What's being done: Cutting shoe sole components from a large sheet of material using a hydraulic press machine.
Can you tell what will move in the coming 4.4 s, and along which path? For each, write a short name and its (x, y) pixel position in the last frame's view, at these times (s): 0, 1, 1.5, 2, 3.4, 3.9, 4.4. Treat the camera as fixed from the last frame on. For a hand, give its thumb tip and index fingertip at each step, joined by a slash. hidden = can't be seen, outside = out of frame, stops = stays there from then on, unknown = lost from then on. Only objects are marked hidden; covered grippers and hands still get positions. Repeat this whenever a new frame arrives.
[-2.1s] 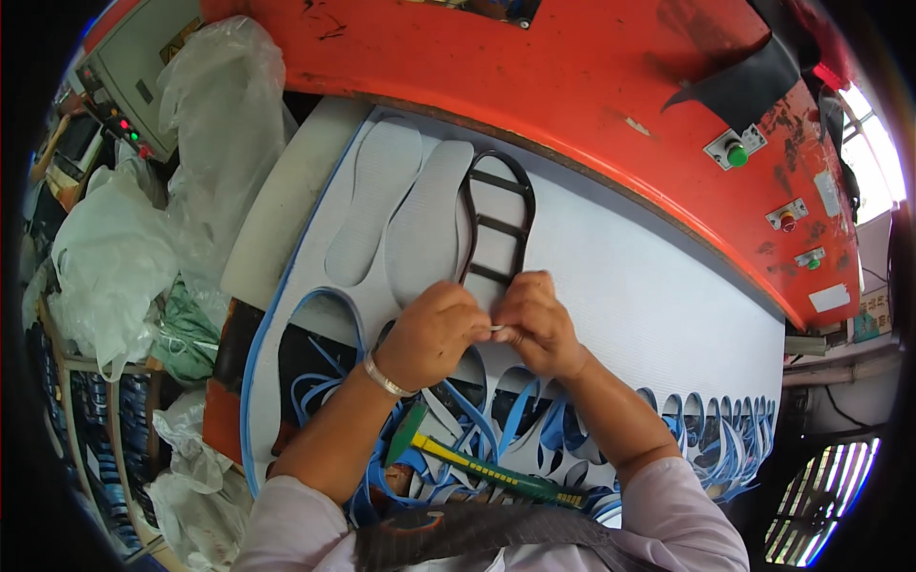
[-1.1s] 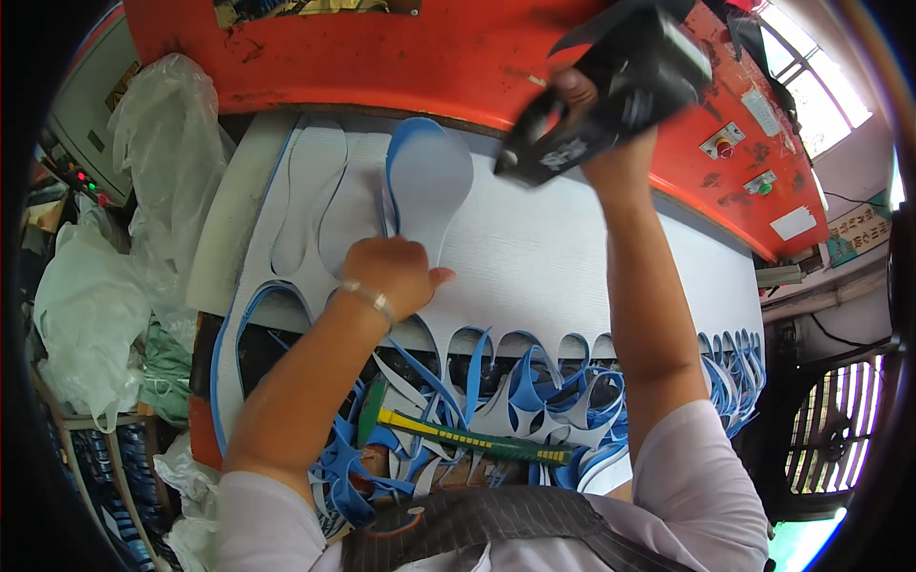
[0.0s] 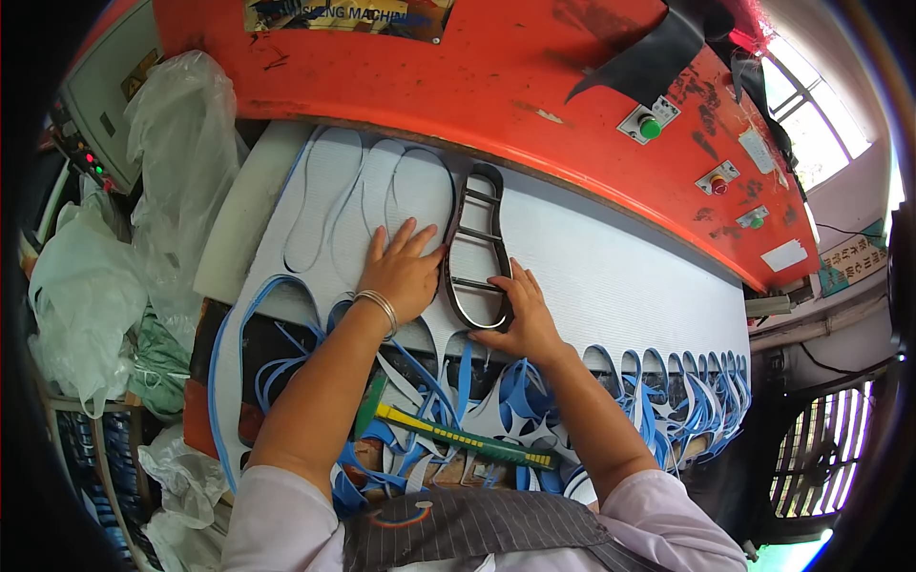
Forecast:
sole-shaped metal cutting die: (477, 246) hidden hidden hidden (492, 212) (490, 222) (577, 150)
sliding press table with wooden handle: (479, 422) (479, 422) (479, 422) (594, 394) (532, 399) stops
small stack of white and blue soles: (611, 458) (611, 458) (611, 458) (609, 435) (618, 454) stops
white and blue foam sole: (418, 207) hidden hidden hidden (483, 189) stops
left hand: (429, 270)/(441, 248) (702, 252)/(671, 261) (532, 451)/(509, 459) (500, 451)/(482, 459) (498, 285)/(491, 283) (496, 291)/(490, 269) (514, 262)/(478, 247)
right hand: (474, 335)/(492, 279) (798, 273)/(798, 279) (801, 307)/(808, 290) (641, 460)/(639, 429) (507, 286)/(506, 275) (457, 217)/(432, 197) (591, 136)/(593, 138)

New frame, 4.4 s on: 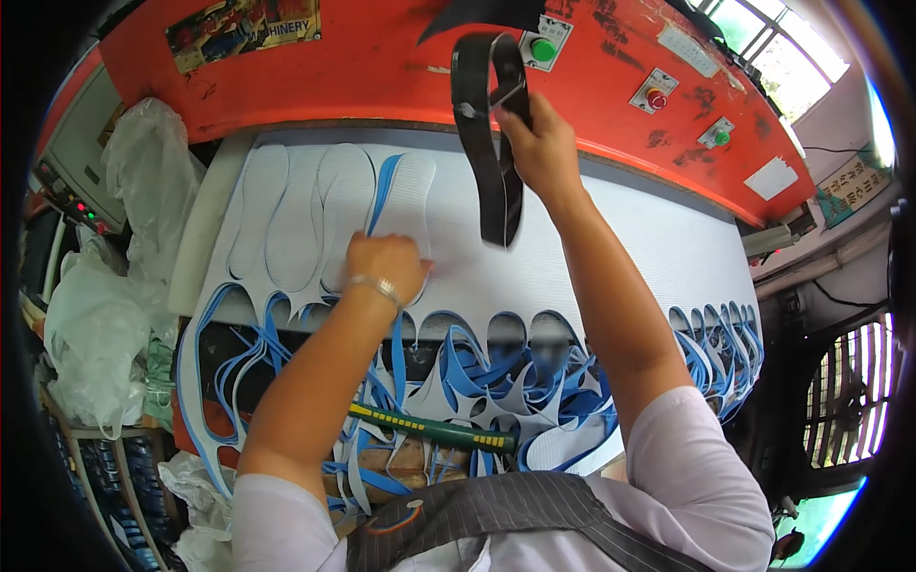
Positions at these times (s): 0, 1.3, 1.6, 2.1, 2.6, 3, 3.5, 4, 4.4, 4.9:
sole-shaped metal cutting die: (491, 136) (466, 229) (460, 234) (460, 234) (460, 234) (460, 234) (448, 231) (441, 188) (433, 174) (445, 193)
large white and blue foam sheet: (494, 272) (540, 251) (549, 279) stops
sliding press table with wooden handle: (472, 386) (472, 386) (472, 386) (472, 386) (568, 349) (529, 335) (491, 350) stops
small stack of white and blue soles: (568, 446) (568, 446) (568, 446) (568, 446) (586, 393) (571, 392) (543, 426) stops
white and blue foam sole: (404, 214) (409, 233) hidden hidden hidden hidden (415, 234) stops
white and blue foam sole: hidden hidden hidden hidden hidden hidden (447, 237) (447, 237) (449, 227) (452, 216)
left hand: (441, 259)/(409, 246) (415, 203)/(419, 181) (456, 195)/(451, 182) (625, 107)/(599, 117) (527, 461)/(507, 468) (489, 452)/(478, 455) (453, 308)/(442, 296) (437, 275)/(435, 266) (427, 251)/(418, 230) (443, 266)/(418, 229)
right hand: (502, 118)/(510, 118) (458, 314)/(473, 249) (670, 177)/(697, 127) (791, 166)/(801, 171) (690, 448)/(680, 409) (641, 435)/(625, 378) (482, 308)/(472, 286) (447, 270)/(447, 260) (428, 211)/(421, 204) (436, 192)/(433, 188)

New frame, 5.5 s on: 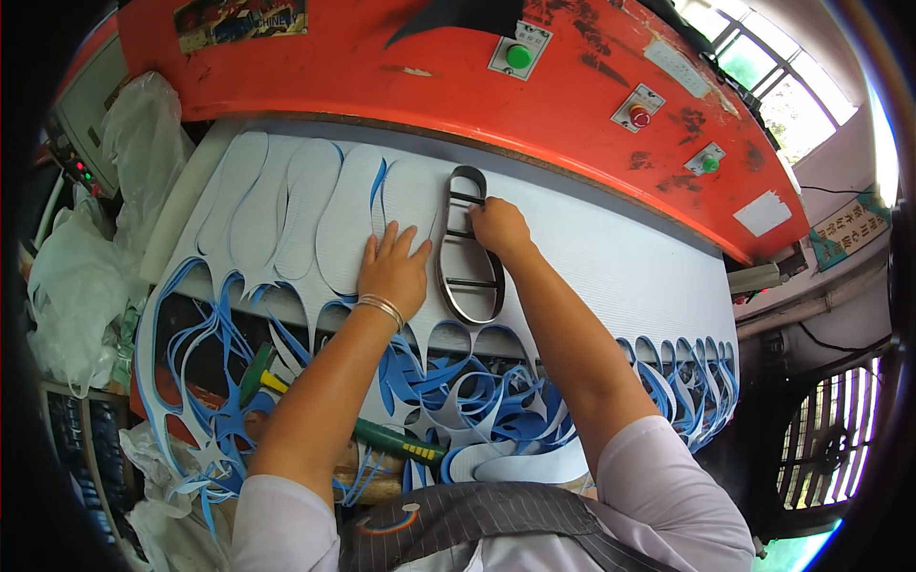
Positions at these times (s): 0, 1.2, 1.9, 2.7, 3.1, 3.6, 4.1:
sole-shaped metal cutting die: (469, 246) (465, 265) (465, 265) (465, 265) (468, 235) (459, 232) (550, 163)
sliding press table with wooden handle: (444, 393) (444, 393) (471, 363) (477, 392) stops
small stack of white and blue soles: (518, 465) (518, 465) (538, 448) (539, 457) stops
white and blue foam sole: hidden hidden hidden (466, 243) (466, 243) (466, 243) (446, 218)
left hand: (417, 269)/(424, 244) (562, 194)/(547, 191) (407, 469)/(389, 469) (478, 355)/(459, 356) (481, 312)/(472, 305) (470, 308)/(465, 297) (455, 282)/(423, 263)
right hand: (467, 210)/(484, 211) (761, 217)/(771, 225) (557, 467)/(565, 437) (532, 347)/(527, 310) (498, 309)/(498, 299) (445, 234)/(415, 210) (561, 151)/(558, 147)

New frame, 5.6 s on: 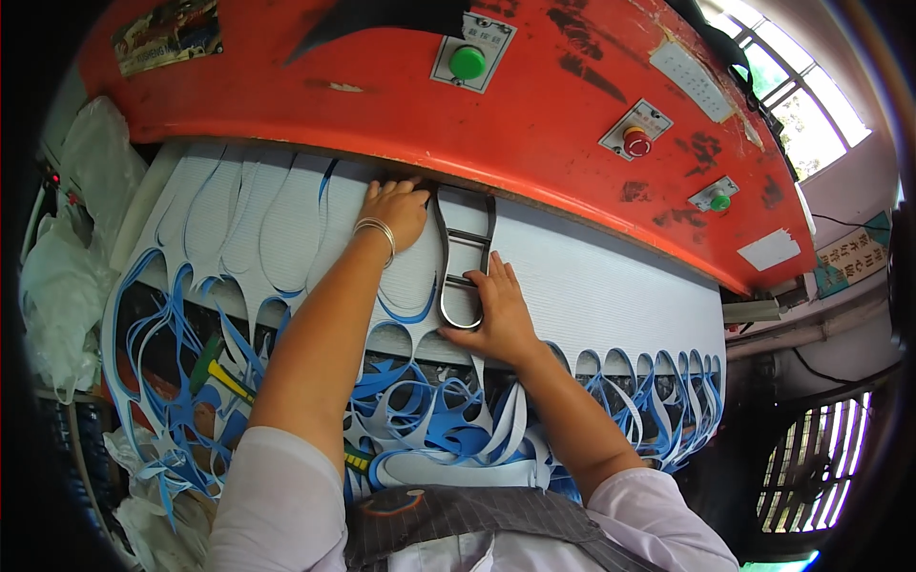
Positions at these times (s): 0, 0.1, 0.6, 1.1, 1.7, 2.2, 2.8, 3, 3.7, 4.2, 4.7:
sole-shaped metal cutting die: (464, 253) (469, 261) (498, 318) (498, 318) (498, 318) (476, 300) (455, 283) (457, 271) (441, 238) (549, 271) (570, 292)
large white and blue foam sheet: (501, 257) (511, 263) (483, 247) stops
sliding press table with wooden handle: (429, 400) (429, 400) (429, 400) (449, 358) (442, 401) stops
small stack of white and blue soles: (455, 470) (455, 470) (455, 470) (476, 451) (534, 424) (508, 458) (479, 491) stops
white and blue foam sole: (408, 257) (410, 264) hidden hidden hidden hidden (388, 268) stops
white and blue foam sole: hidden hidden hidden hidden hidden hidden (451, 275) (451, 275) (444, 241) (439, 218) (442, 252)
left hand: (418, 206)/(422, 194) (419, 213)/(417, 208) (502, 169)/(469, 188) (387, 467)/(371, 473) (456, 419)/(445, 413) (500, 432)/(491, 431) (458, 370)/(450, 320) (460, 368)/(444, 329) (428, 322)/(397, 252) (442, 246)/(444, 220) (454, 308)/(458, 280)
right hand: (445, 332)/(468, 275) (447, 336)/(470, 278) (760, 228)/(774, 236) (504, 517)/(508, 494) (519, 468)/(525, 447) (521, 544)/(509, 518) (461, 360)/(468, 352) (463, 351)/(467, 344) (419, 241)/(414, 235) (548, 241)/(549, 233) (555, 354)/(557, 310)

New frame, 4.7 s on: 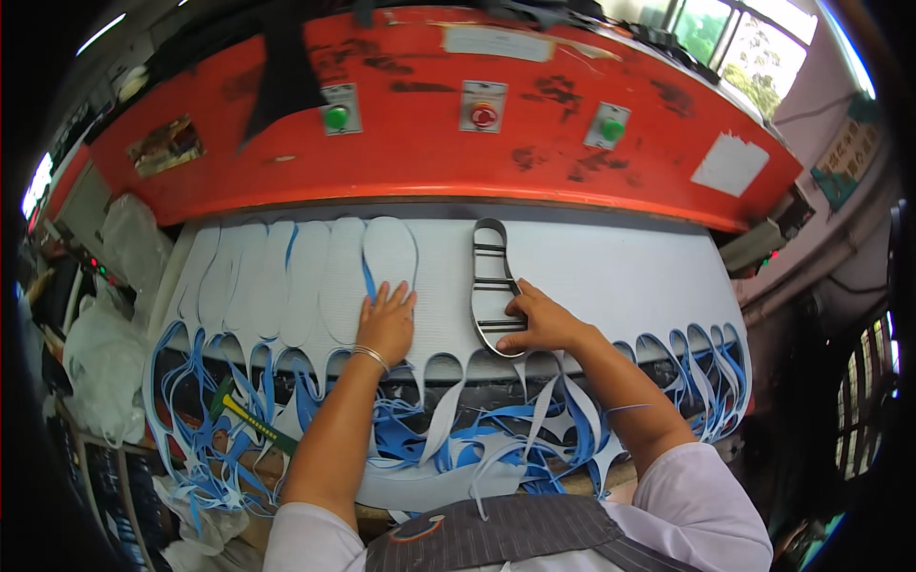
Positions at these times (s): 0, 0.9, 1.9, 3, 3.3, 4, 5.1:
sole-shaped metal cutting die: (497, 286) (434, 290) hidden (422, 307) (443, 291) (472, 260) (479, 277)
large white and blue foam sheet: (455, 293) (402, 302) (402, 501) (402, 501) (402, 501) (402, 501) (440, 302)
white and blue foam sole: hidden hidden hidden (428, 309) (428, 309) (428, 276) (444, 289)
left hand: (408, 318)/(412, 295) (412, 331)/(417, 311) (439, 518)/(430, 514) (440, 372)/(426, 347) (463, 358)/(448, 349) (463, 353)/(424, 301) (447, 254)/(451, 234)
right hand: (502, 349)/(509, 310) (457, 365)/(464, 316) (552, 483)/(558, 466) (502, 463)/(500, 429) (458, 306)/(407, 270) (468, 226)/(467, 217) (482, 354)/(497, 299)

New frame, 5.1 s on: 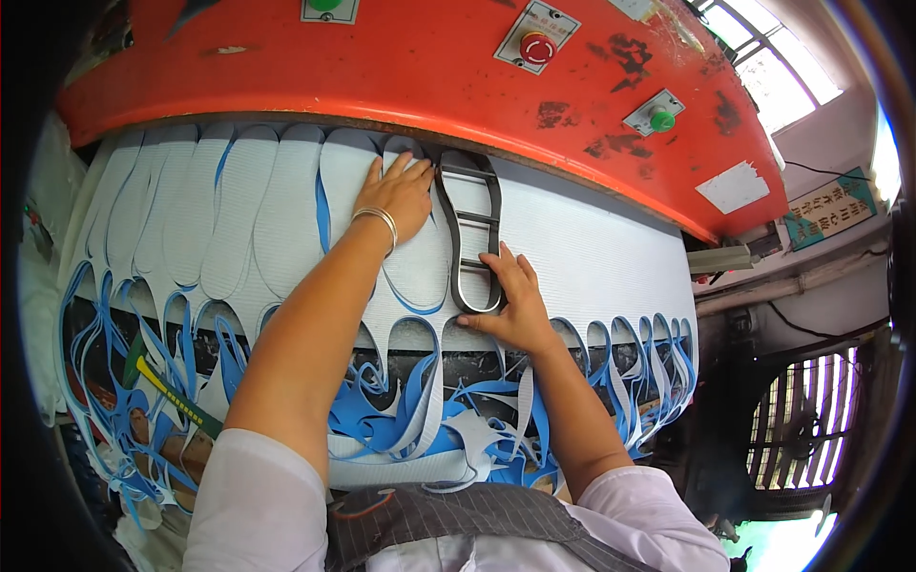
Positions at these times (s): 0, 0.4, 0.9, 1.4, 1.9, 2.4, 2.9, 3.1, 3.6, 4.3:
sole-shaped metal cutting die: (472, 229) (477, 235) (485, 287) (485, 287) (485, 287) (487, 233) (483, 186) (443, 189) (460, 211) (542, 247)
large white and blue foam sheet: (437, 265) (447, 265) (425, 316) stops
sliding press table with wooden handle: (408, 393) (408, 393) (408, 393) (399, 417) (406, 420) (540, 372) stops
white and blue foam sole: (414, 236) (413, 246) hidden hidden hidden (422, 217) stops
white and blue foam sole: hidden hidden hidden hidden hidden (524, 217) (524, 217) (524, 217) (499, 226) (474, 235)
left hand: (422, 191)/(427, 167) (421, 205)/(411, 200) (271, 61)/(240, 128) (448, 553)/(429, 541) (447, 542)/(419, 535) (489, 324)/(481, 285) (469, 291)/(460, 273) (443, 281)/(431, 265) (482, 294)/(456, 244) (481, 216)/(483, 191)
right hand: (461, 324)/(484, 256) (460, 317)/(482, 247) (753, 181)/(781, 190) (518, 524)/(543, 504) (509, 508)/(521, 486) (506, 318)/(504, 302) (490, 278)/(480, 263) (436, 195)/(413, 165) (446, 207)/(447, 200) (548, 227)/(554, 226)

